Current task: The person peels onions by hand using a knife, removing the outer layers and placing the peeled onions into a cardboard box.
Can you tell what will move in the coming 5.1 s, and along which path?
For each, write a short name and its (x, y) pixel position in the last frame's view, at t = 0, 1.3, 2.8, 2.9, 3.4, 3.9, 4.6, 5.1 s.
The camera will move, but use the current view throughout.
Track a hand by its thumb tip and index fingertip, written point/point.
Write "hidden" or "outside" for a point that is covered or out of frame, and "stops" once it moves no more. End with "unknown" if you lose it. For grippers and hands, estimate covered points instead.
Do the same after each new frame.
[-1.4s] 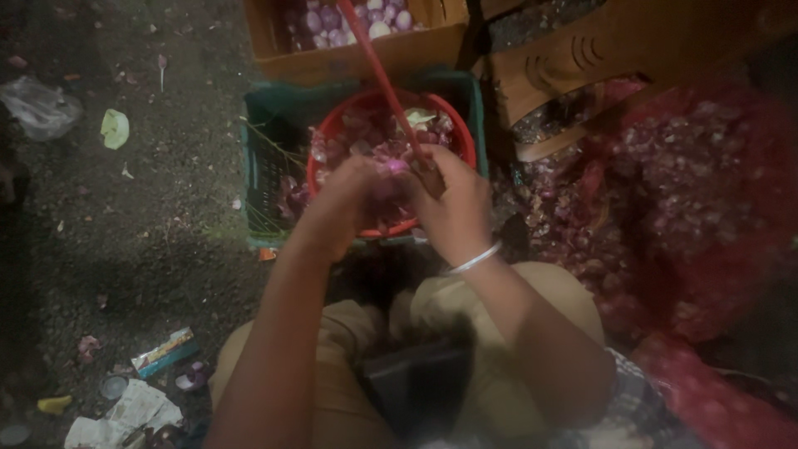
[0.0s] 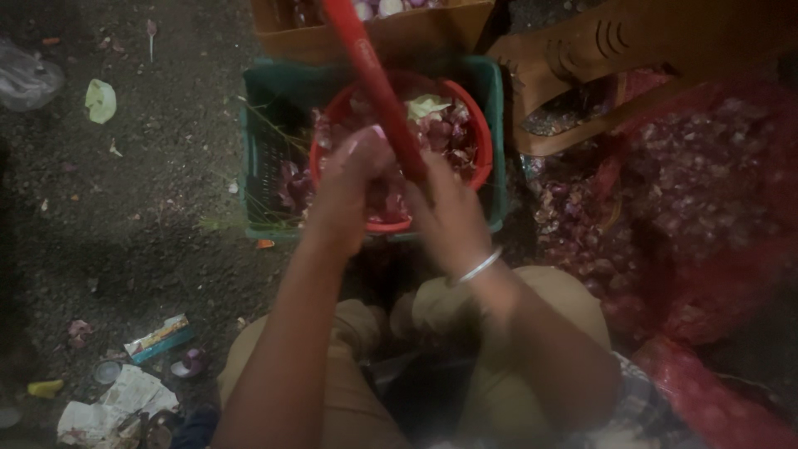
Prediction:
red-bladed knife with wooden handle: (384, 106) (385, 99) (453, 108) (459, 108) (460, 109) (454, 109) (452, 110) (464, 108)
red onion: (374, 150) (384, 165) (395, 172) (399, 174) (397, 171) (398, 171) (403, 172) (395, 166)
left hand: (366, 137)/(388, 153) (408, 189)/(398, 141) (414, 190)/(400, 142) (419, 192)/(400, 142) (409, 193)/(400, 132) (409, 196)/(403, 132) (421, 194)/(409, 134) (411, 182)/(395, 133)
right hand: (406, 184)/(412, 155) (402, 182)/(411, 162) (421, 181)/(436, 157) (425, 179)/(439, 156) (416, 182)/(439, 150) (420, 180)/(440, 154) (430, 172)/(449, 150) (423, 177)/(443, 150)

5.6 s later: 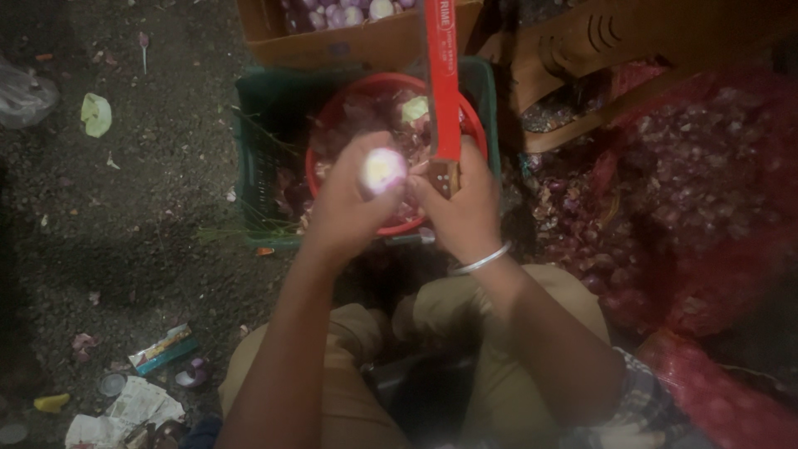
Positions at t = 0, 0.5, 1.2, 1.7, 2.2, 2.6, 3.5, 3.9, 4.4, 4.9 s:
red-bladed knife with wooden handle: (444, 106) (422, 110) (422, 113) (396, 121) (375, 121) (369, 124) (405, 122) (361, 120) (414, 119) (429, 110)
left hand: (401, 183)/(388, 140) (405, 184)/(389, 142) (394, 182)/(390, 152) (387, 176)/(387, 164) (391, 171)/(403, 182) (392, 172)/(404, 187) (391, 175)/(398, 163) (399, 177)/(409, 177) (402, 184)/(408, 171) (401, 185)/(392, 142)
right hand: (411, 182)/(430, 157) (412, 176)/(430, 151) (401, 189)/(427, 152) (394, 199)/(406, 172) (405, 186)/(413, 153) (412, 185)/(417, 155) (402, 186)/(419, 150) (410, 189)/(417, 156) (412, 184)/(431, 149) (412, 177)/(437, 136)

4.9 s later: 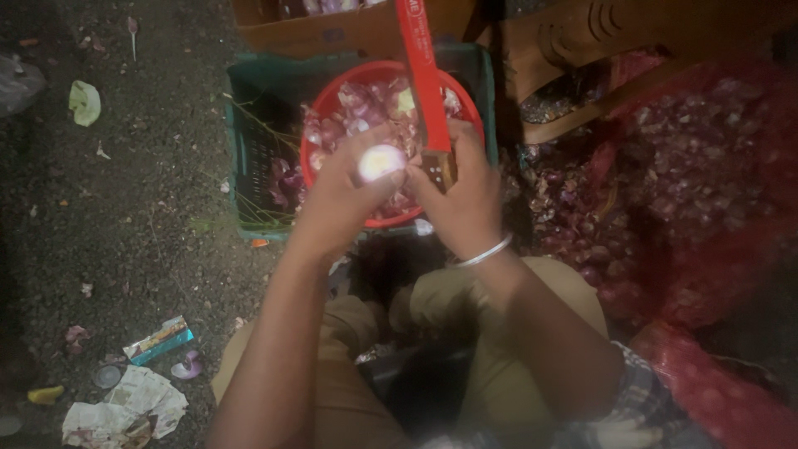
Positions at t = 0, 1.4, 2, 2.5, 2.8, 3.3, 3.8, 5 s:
red-bladed knife with wooden handle: (429, 100) (443, 97) (445, 95) (448, 96) (448, 99) (440, 96) (440, 96) (433, 100)
left hand: (399, 177)/(390, 133) (401, 184)/(395, 126) (402, 185)/(399, 136) (406, 187)/(401, 138) (396, 176)/(390, 130) (401, 181)/(388, 135) (407, 188)/(397, 144) (402, 167)/(396, 159)

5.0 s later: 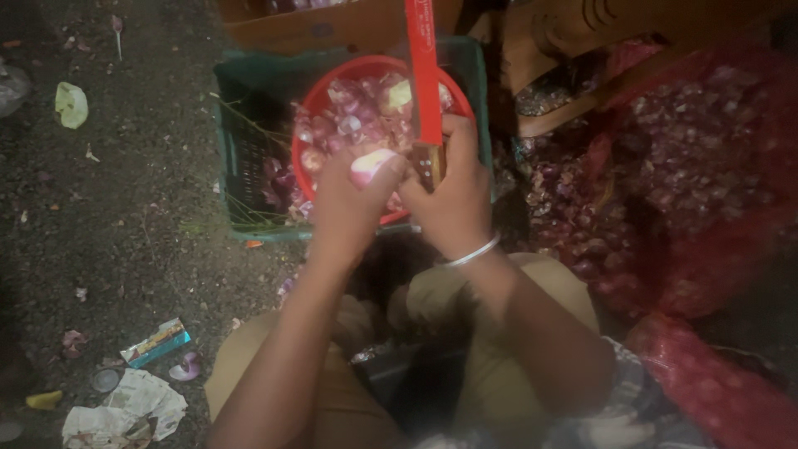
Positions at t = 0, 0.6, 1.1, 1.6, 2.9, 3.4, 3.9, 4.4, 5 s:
red-bladed knife with wooden handle: (426, 94) (436, 93) (433, 99) (451, 97) (425, 101) (410, 105) (415, 104) (407, 103) (401, 98)
left hand: (396, 162)/(390, 155) (399, 163)/(380, 155) (378, 160)/(387, 167) (403, 178)/(409, 165) (385, 161)/(397, 167) (389, 164)/(395, 170) (399, 170)/(392, 167) stops

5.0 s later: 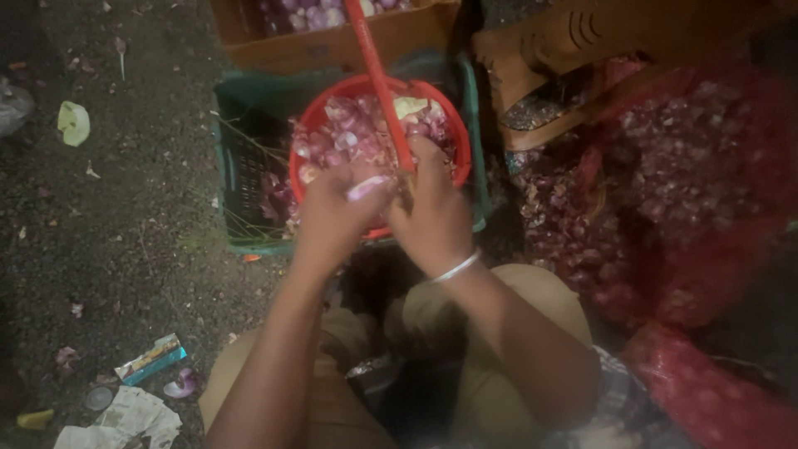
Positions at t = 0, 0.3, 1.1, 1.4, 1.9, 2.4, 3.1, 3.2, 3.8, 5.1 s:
red-bladed knife with wooden handle: (393, 118) (397, 117) (403, 116) (405, 115) (407, 120) (399, 119) (380, 127) (381, 127) (379, 127) (421, 109)
left hand: (387, 188)/(386, 184) (389, 189)/(386, 185) (390, 195)/(381, 170) (390, 199)/(386, 172) (392, 212)/(351, 146) (390, 210)/(352, 148) (394, 214)/(362, 154) (394, 212)/(363, 154) (392, 201)/(375, 163) (403, 188)/(382, 148)
right hand: (396, 191)/(418, 138) (394, 191)/(422, 131) (389, 191)/(423, 127) (390, 190)/(424, 126) (387, 190)/(421, 130) (390, 192)/(413, 130) (391, 196)/(407, 143) (393, 196)/(407, 142) (392, 192)/(409, 142) (410, 180)/(440, 126)

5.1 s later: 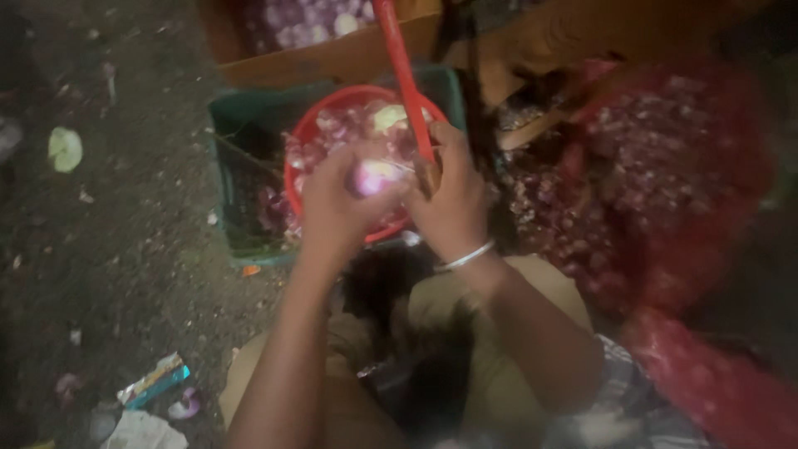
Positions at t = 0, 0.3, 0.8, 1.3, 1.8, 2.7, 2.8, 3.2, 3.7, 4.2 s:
red-bladed knife with wooden handle: (414, 112) (438, 105) (430, 112) (439, 113) (438, 113) (416, 123) (417, 124) (409, 123) (447, 110) (418, 114)
red onion: (377, 180) (374, 177) (373, 188) (377, 188) (376, 179) (377, 189) (371, 187) (375, 200) (308, 178) (324, 159)
pale outer onion layer: hidden hidden (411, 174) (410, 176) (411, 180) (407, 190) (406, 186) (410, 202) (422, 173) (395, 154)
left hand: (402, 186)/(380, 149) (397, 185)/(383, 149) (375, 185)/(383, 150) (367, 171)/(379, 141) (363, 165)/(372, 158) (361, 165)/(385, 178) (355, 163)/(386, 180) (354, 163)/(394, 184) (282, 155)/(321, 155) (289, 148)/(328, 142)
right hand: (407, 180)/(433, 127) (408, 173)/(438, 130) (407, 177)/(428, 136) (408, 177)/(433, 139) (404, 175)/(425, 141) (400, 187)/(404, 148) (406, 184)/(405, 146) (422, 197)/(390, 151) (430, 172)/(432, 137) (397, 172)/(423, 133)

